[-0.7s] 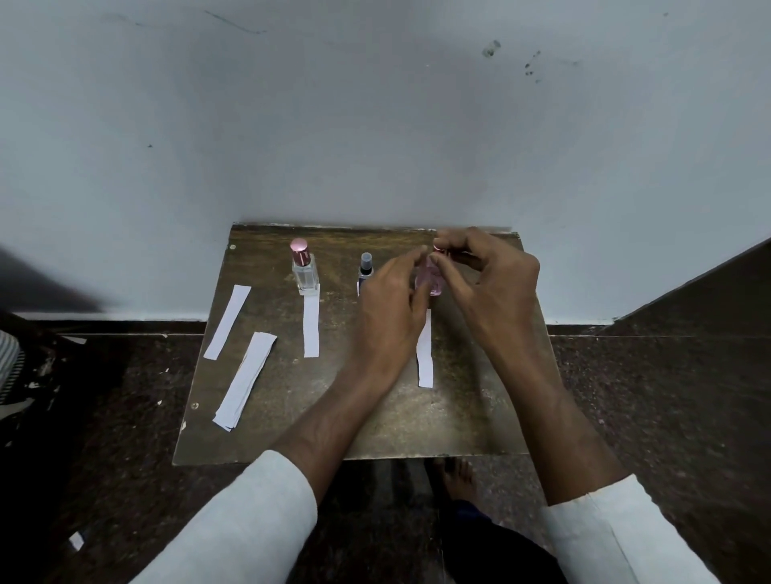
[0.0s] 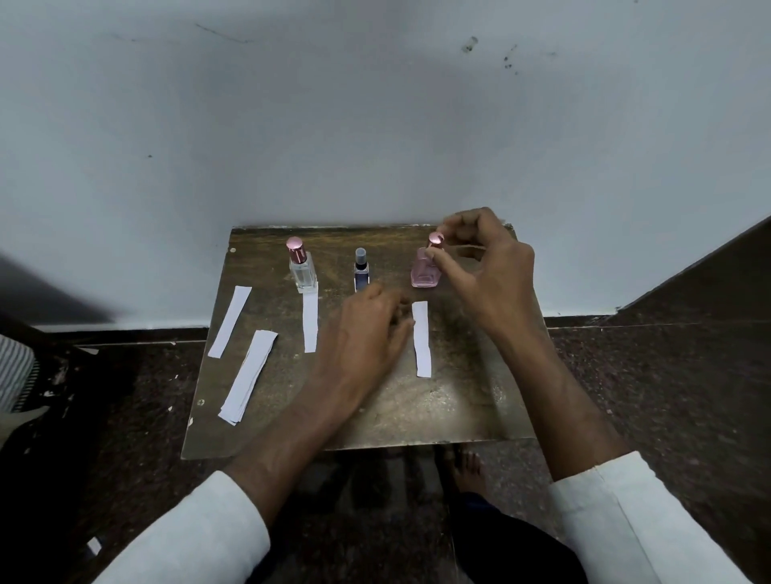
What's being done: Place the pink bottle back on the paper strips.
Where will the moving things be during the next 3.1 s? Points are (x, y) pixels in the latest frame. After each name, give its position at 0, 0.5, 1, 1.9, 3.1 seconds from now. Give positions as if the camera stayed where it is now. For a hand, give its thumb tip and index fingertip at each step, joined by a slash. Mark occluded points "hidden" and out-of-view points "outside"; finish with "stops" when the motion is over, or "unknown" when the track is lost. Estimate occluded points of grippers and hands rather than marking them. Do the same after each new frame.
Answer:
white paper strip: (422, 340) (421, 332) (426, 312) stops
left hand: (410, 309)/(411, 286) (419, 315)/(414, 282) (424, 296)/(419, 265) (423, 301)/(412, 279) (420, 309)/(410, 288)
right hand: (428, 250)/(450, 226) (437, 269)/(443, 242) (453, 260)/(455, 239) (445, 265)/(443, 245) (457, 272)/(455, 246)

